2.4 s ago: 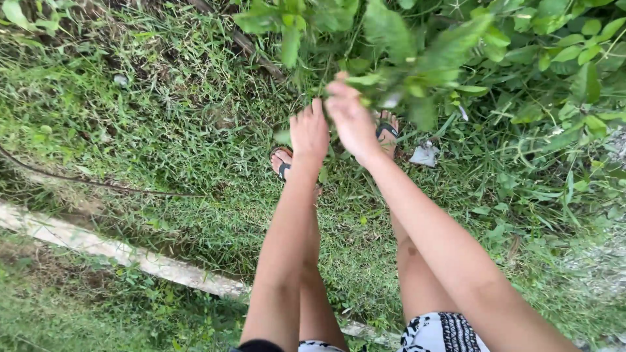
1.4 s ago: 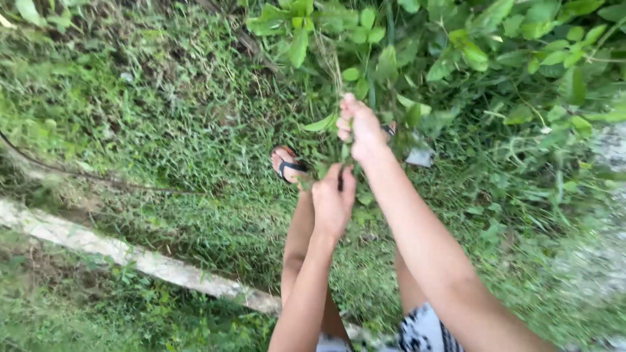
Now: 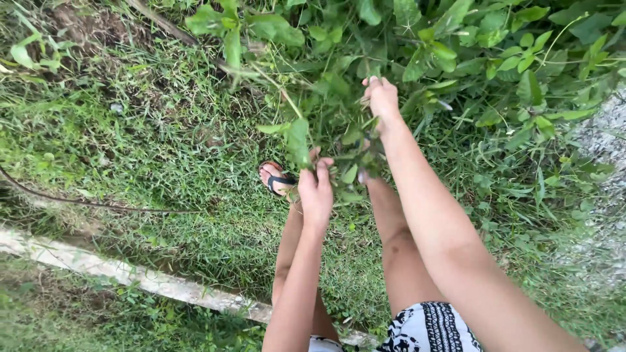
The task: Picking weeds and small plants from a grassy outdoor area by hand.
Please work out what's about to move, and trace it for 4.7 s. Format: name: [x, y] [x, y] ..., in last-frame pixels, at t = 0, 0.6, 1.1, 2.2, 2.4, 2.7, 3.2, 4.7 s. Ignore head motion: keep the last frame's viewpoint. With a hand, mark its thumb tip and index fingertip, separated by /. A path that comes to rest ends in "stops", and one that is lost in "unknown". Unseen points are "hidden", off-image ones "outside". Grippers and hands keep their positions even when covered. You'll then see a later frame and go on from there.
bunch of leafy weeds: [318, 147] [387, 172] [404, 181] [317, 108] [338, 130] [307, 167] [311, 152] [347, 89]
left hand: [322, 165]/[323, 156] [384, 212]/[381, 197] [299, 16]/outside [325, 170]/[321, 163] [336, 199]/[330, 180] [314, 194]/[320, 176] [301, 149]/[315, 149] [365, 99]/[350, 89]
right hand: [372, 79]/[362, 85] [380, 162]/[374, 155] [404, 179]/[396, 177] [310, 96]/[308, 104] [339, 136]/[336, 137] [303, 206]/[299, 190] [365, 58]/[368, 43] [355, 134]/[354, 129]

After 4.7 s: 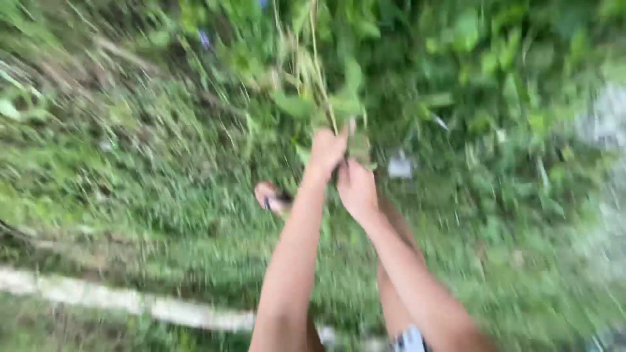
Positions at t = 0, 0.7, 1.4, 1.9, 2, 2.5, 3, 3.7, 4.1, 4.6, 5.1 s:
bunch of leafy weeds: [328, 112] [243, 262] [291, 140] [299, 135] [301, 135] [333, 133] [290, 235] [388, 275] [445, 269] [361, 225] [333, 221]
left hand: [348, 120]/[333, 110] [240, 262]/[254, 263] [301, 139]/[280, 138] [300, 124]/[289, 127] [299, 121]/[298, 122] [336, 140]/[310, 127] [296, 230]/[279, 213] [277, 301]/[260, 268] [292, 278]/[287, 268] [328, 200]/[306, 181] [306, 212]/[305, 211]
right hand: [341, 158]/[340, 152] [386, 87]/[404, 75] [372, 103]/[368, 104] [396, 90]/[392, 96] [397, 93]/[393, 96] [398, 92]/[395, 94] [296, 230]/[298, 207] [385, 268]/[400, 243] [444, 249]/[451, 237] [354, 210]/[368, 207] [321, 200]/[323, 200]

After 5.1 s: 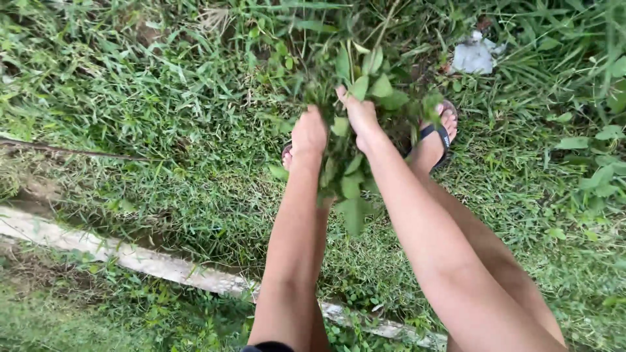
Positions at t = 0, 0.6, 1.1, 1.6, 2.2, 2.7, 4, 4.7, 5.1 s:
bunch of leafy weeds: [354, 127] [354, 181] [430, 290] outside hidden outside hidden hidden hidden
left hand: [314, 118]/[313, 119] [290, 148]/[290, 153] [297, 189]/[311, 193] outside unknown
right hand: [338, 87]/[341, 97] [352, 136]/[351, 141] [429, 234]/[431, 227] outside unknown

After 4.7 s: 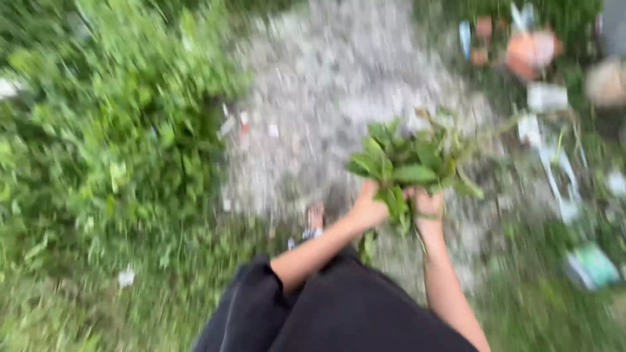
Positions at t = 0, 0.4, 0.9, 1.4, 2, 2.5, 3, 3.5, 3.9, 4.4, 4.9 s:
bunch of leafy weeds: [411, 168] [385, 84] outside outside outside outside outside outside hidden hidden hidden
left hand: [409, 189]/[405, 187] [382, 103]/[380, 99] outside outside outside outside outside outside outside outside outside
right hand: [418, 188]/[411, 188] [398, 92]/[395, 89] outside outside outside outside outside outside outside outside outside

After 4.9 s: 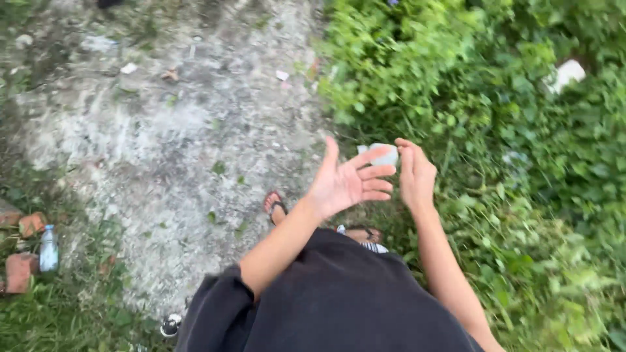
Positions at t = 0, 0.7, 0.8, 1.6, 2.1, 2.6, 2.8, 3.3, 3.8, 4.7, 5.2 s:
left hand: [328, 138]/[390, 157] [156, 107]/[180, 102] [147, 97]/[170, 91] outside outside outside outside outside outside outside outside
right hand: [407, 154]/[402, 145] [230, 119]/[230, 111] [225, 102]/[225, 96] outside outside outside outside outside outside outside outside

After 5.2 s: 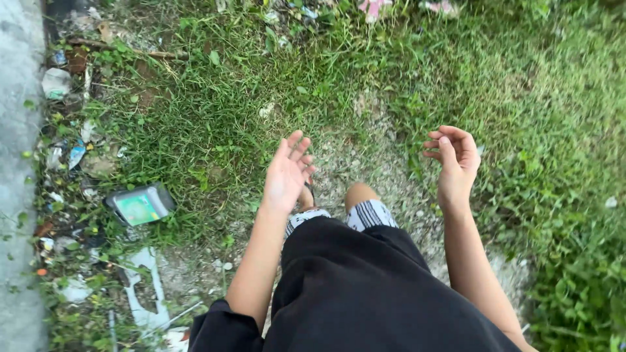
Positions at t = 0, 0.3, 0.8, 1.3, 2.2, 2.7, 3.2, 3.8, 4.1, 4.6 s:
small weed sprig: hidden hidden hidden hidden [315, 95] [304, 99] [301, 106] [369, 44] [389, 37] [382, 46]
left hand: [283, 140]/[300, 134] [270, 112]/[284, 107] [281, 74]/[291, 72] [305, 97]/[310, 97] [298, 94]/[305, 93] [294, 99]/[298, 97] [292, 110]/[300, 104] [361, 66]/[358, 66] [391, 51]/[387, 21] [379, 43]/[379, 49]
right hand: [445, 137]/[443, 128] [443, 127]/[439, 120] [375, 55]/[370, 57] [317, 94]/[318, 86] [316, 100]/[316, 105] [300, 95]/[305, 99] [298, 104]/[301, 108] [366, 47]/[366, 48] [389, 39]/[388, 40] [398, 40]/[393, 44]

